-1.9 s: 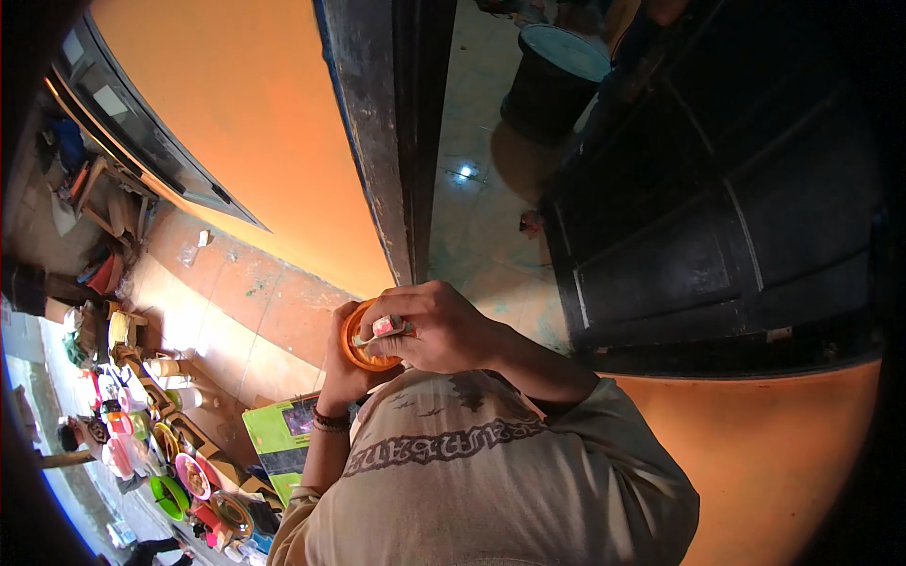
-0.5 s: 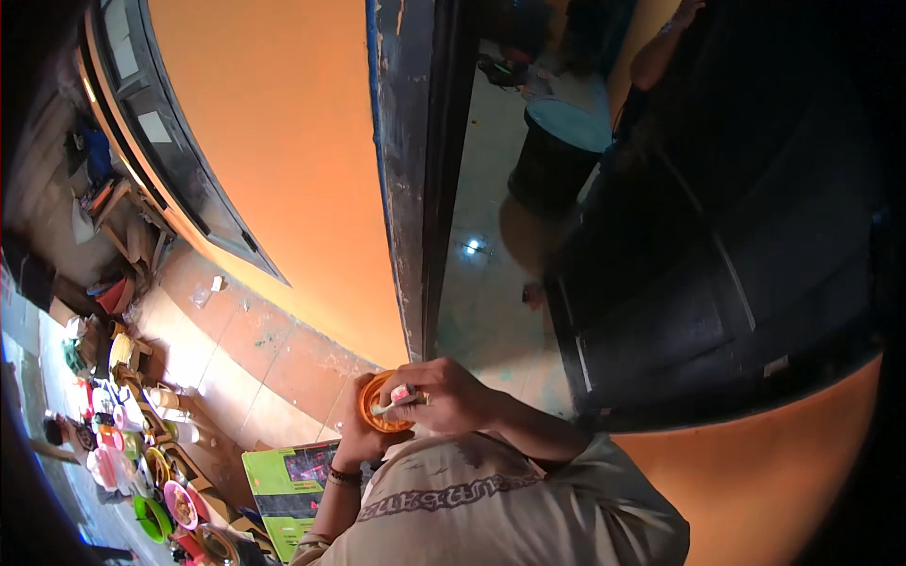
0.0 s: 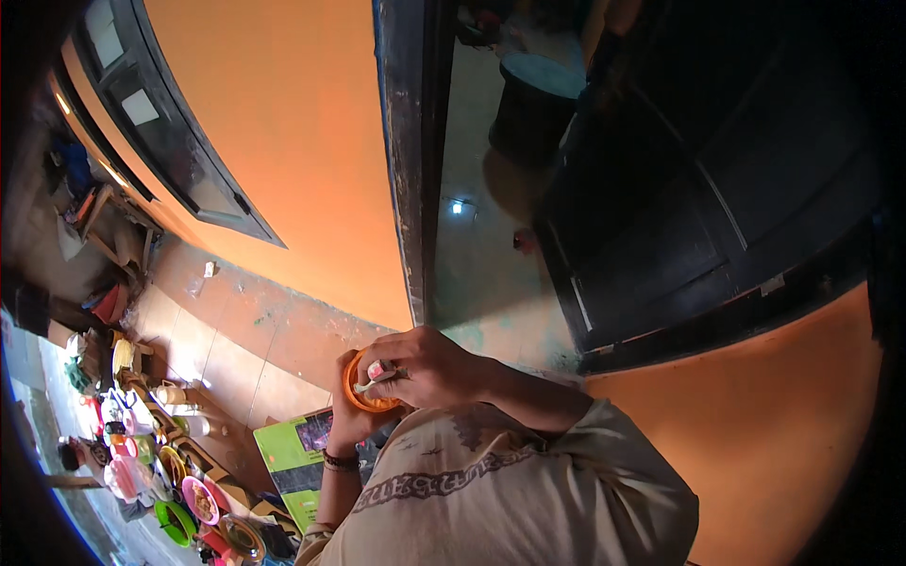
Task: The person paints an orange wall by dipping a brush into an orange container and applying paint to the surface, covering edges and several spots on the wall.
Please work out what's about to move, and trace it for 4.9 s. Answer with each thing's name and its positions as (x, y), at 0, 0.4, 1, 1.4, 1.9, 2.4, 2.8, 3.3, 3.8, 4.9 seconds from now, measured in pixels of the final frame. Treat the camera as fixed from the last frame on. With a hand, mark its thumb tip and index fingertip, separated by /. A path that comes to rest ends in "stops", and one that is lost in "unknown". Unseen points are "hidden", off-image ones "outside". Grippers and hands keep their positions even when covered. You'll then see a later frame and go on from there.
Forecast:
orange plastic paint container: (368, 382) (366, 397) (364, 387) (361, 370) (358, 346) (362, 334) (363, 329) (360, 331) (358, 332) (367, 328)
paintbrush with white and pink handle: (374, 376) (374, 396) (373, 386) (371, 363) (371, 336) (378, 321) (380, 313) (379, 313) (385, 313) (389, 311)
left hand: (408, 405)/(364, 350) (407, 421)/(363, 366) (404, 413)/(359, 355) (402, 396)/(355, 338) (399, 373)/(354, 318) (403, 361)/(362, 305) (403, 358)/(365, 300) (401, 359)/(361, 300) (399, 363)/(363, 304) (404, 360)/(370, 298)
right hand: (373, 389)/(367, 371) (373, 410)/(367, 391) (373, 398)/(367, 379) (372, 376)/(367, 357) (373, 349)/(368, 330) (378, 335)/(373, 314) (379, 329)/(374, 308) (379, 327)/(373, 306) (384, 328)/(379, 306) (388, 321)/(383, 302)

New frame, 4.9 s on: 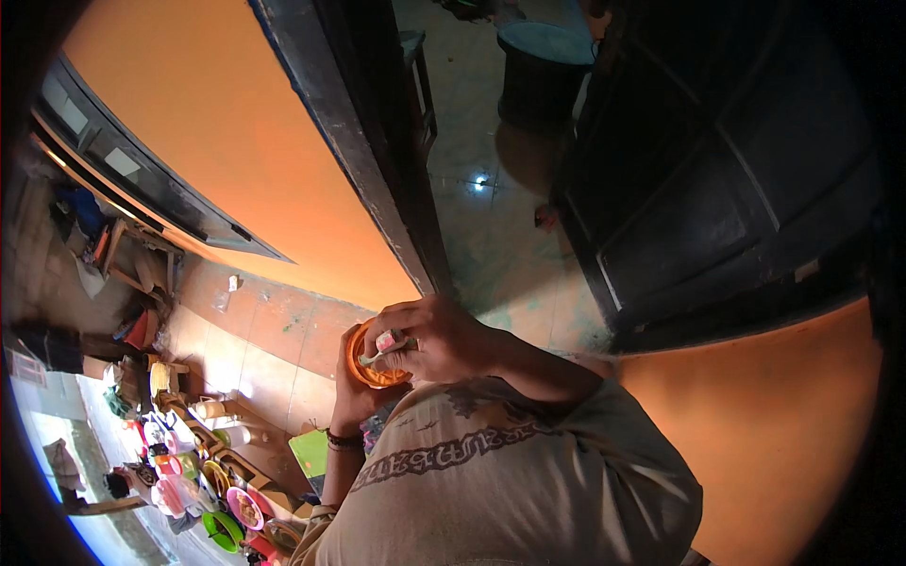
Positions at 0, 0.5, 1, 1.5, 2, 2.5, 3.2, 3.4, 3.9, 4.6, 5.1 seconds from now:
orange plastic paint container: (372, 354) (376, 349) (375, 346) (378, 351) (383, 358) (402, 345) (402, 350) (389, 357) (369, 367) (254, 301) (270, 294)
paintbrush with white and pink handle: (382, 348) (382, 345) (383, 342) (385, 349) (390, 357) (407, 348) (414, 358) (394, 368) (369, 365) (249, 315) (235, 301)
left hand: (412, 383)/(372, 322) (410, 377)/(373, 318) (411, 373)/(373, 316) (413, 378)/(375, 320) (420, 382)/(374, 327) (438, 364)/(388, 317) (434, 370)/(378, 324) (417, 373)/(357, 335) (394, 382)/(337, 346) (277, 315)/(231, 273) (272, 315)/(262, 264)
right hand: (383, 358)/(374, 341) (380, 356)/(372, 339) (381, 355)/(372, 336) (384, 362)/(375, 343) (390, 367)/(379, 355) (408, 360)/(398, 346) (419, 365)/(405, 356) (405, 375)/(392, 368) (379, 372)/(366, 362) (254, 320)/(243, 312) (237, 311)/(233, 297)

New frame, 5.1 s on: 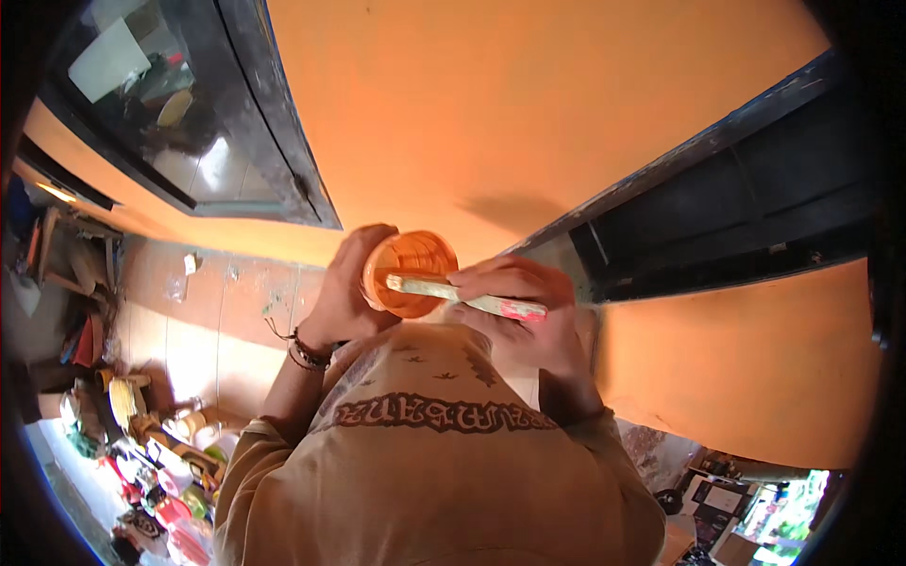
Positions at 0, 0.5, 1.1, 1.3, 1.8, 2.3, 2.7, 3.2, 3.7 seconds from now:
orange plastic paint container: (409, 273) (386, 256) (349, 265) (345, 272) (332, 275) (325, 262) (316, 267) (395, 253) (453, 249)
paintbrush with white and pink handle: (456, 293) (503, 187) (422, 89) (363, 179) (381, 175) outside hidden (629, 174) hidden
left hand: (407, 300)/(394, 231) (389, 295)/(370, 218) (361, 304)/(335, 235) (357, 310)/(329, 243) (344, 314)/(314, 245) (347, 305)/(317, 231) (341, 306)/(318, 230) (407, 306)/(406, 215) (461, 298)/(462, 207)
right hand: (450, 308)/(463, 288) (517, 194)/(548, 182) (412, 157)/(415, 145) (374, 197)/(376, 194) (391, 210)/(389, 208) outside unknown

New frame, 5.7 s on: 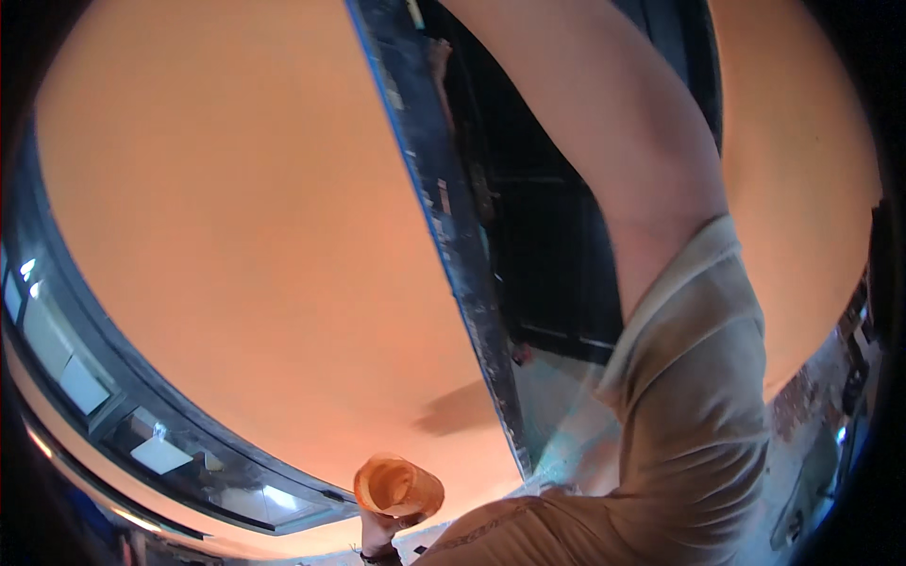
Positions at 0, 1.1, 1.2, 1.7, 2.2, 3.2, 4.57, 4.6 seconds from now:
orange plastic paint container: (396, 488) (406, 500) (413, 498) (447, 466) (426, 505) (405, 520) (437, 493) (436, 495)
paintbrush with white and pink handle: hidden outside outside outside (311, 138) (521, 460) (480, 143) (482, 151)
left hand: (424, 515)/(385, 466) (431, 528)/(393, 469) (437, 525)/(399, 469) (477, 494)/(431, 436) (458, 533)/(414, 477) (432, 551)/(392, 494) (463, 529)/(429, 471) (464, 528)/(430, 471)
right hand: outside outside (275, 3)/outside outside (334, 201)/(321, 201) (503, 446)/(514, 444) (413, 150)/(453, 121) (418, 160)/(457, 131)

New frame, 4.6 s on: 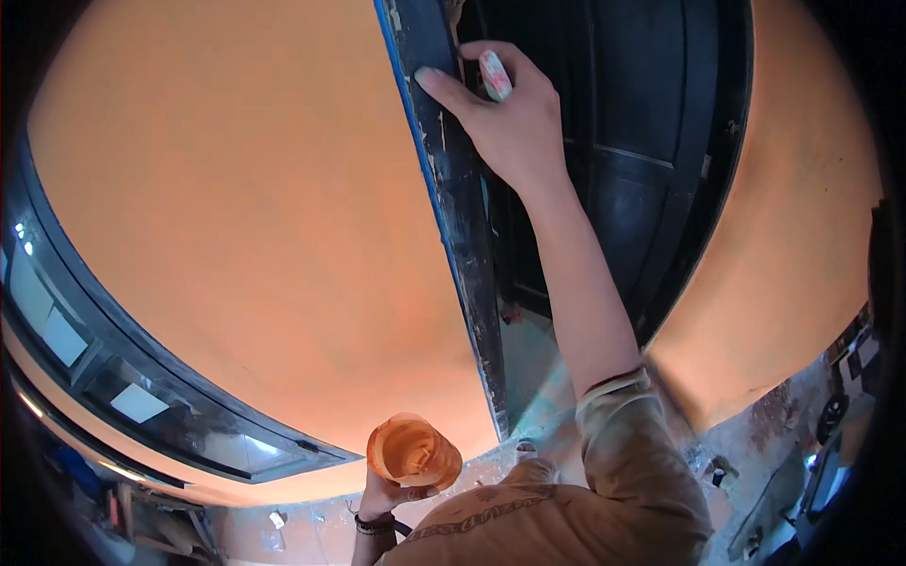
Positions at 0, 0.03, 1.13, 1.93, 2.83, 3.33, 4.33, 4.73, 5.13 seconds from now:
orange plastic paint container: (413, 453) (412, 454) (394, 477) (416, 467) (413, 461) (413, 488) (425, 444) hidden hidden
paintbrush with white and pink handle: (495, 76) (496, 86) (543, 342) (523, 194) (479, 237) (498, 274) (549, 382) (536, 376) (566, 319)
left hand: (437, 493)/(408, 428) (437, 492)/(408, 428) (420, 508)/(390, 454) (446, 501)/(412, 450) (445, 484)/(395, 453) (441, 508)/(394, 480) (458, 484)/(417, 431) unknown
right hand: (417, 76)/(467, 52) (422, 88)/(470, 63) (506, 317)/(512, 320) (479, 138)/(474, 118) (428, 206)/(424, 186) (402, 183)/(400, 178) (517, 392)/(509, 385) (503, 394)/(496, 387) (528, 337)/(523, 327)

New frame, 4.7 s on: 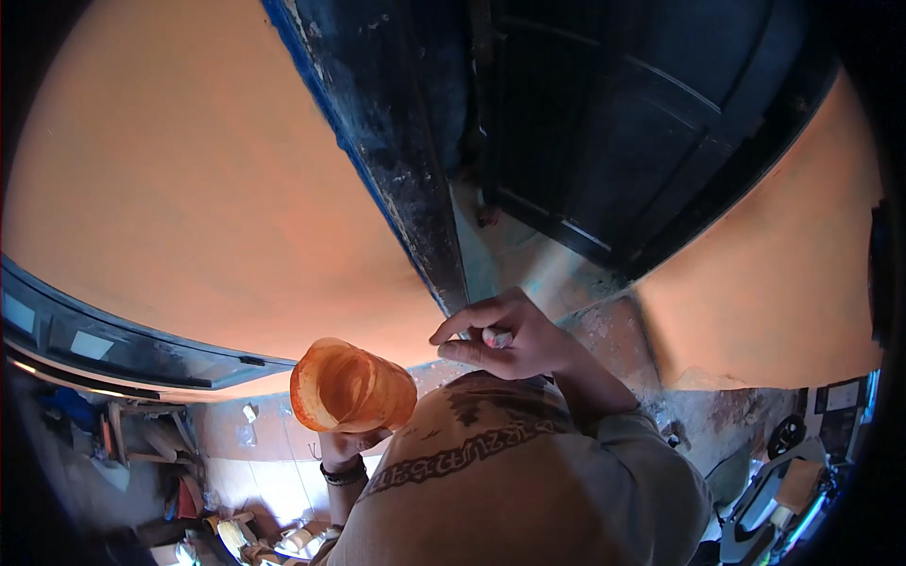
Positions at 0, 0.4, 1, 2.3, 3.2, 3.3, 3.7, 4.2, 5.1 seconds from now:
orange plastic paint container: hidden hidden hidden (361, 405) (408, 383) (414, 380) (440, 366) (495, 341) (477, 351)
paintbrush with white and pink handle: (495, 338) (552, 267) (549, 247) (454, 148) (438, 168) (465, 163) (566, 244) (586, 268) (558, 276)
right hand: (448, 354)/(440, 342) (497, 279)/(492, 265) (500, 255)/(497, 242) (402, 119)/(403, 115) (379, 122)/(379, 120) (422, 109)/(417, 110) (550, 214)/(540, 229) (579, 238)/(583, 243) (549, 249)/(556, 254)

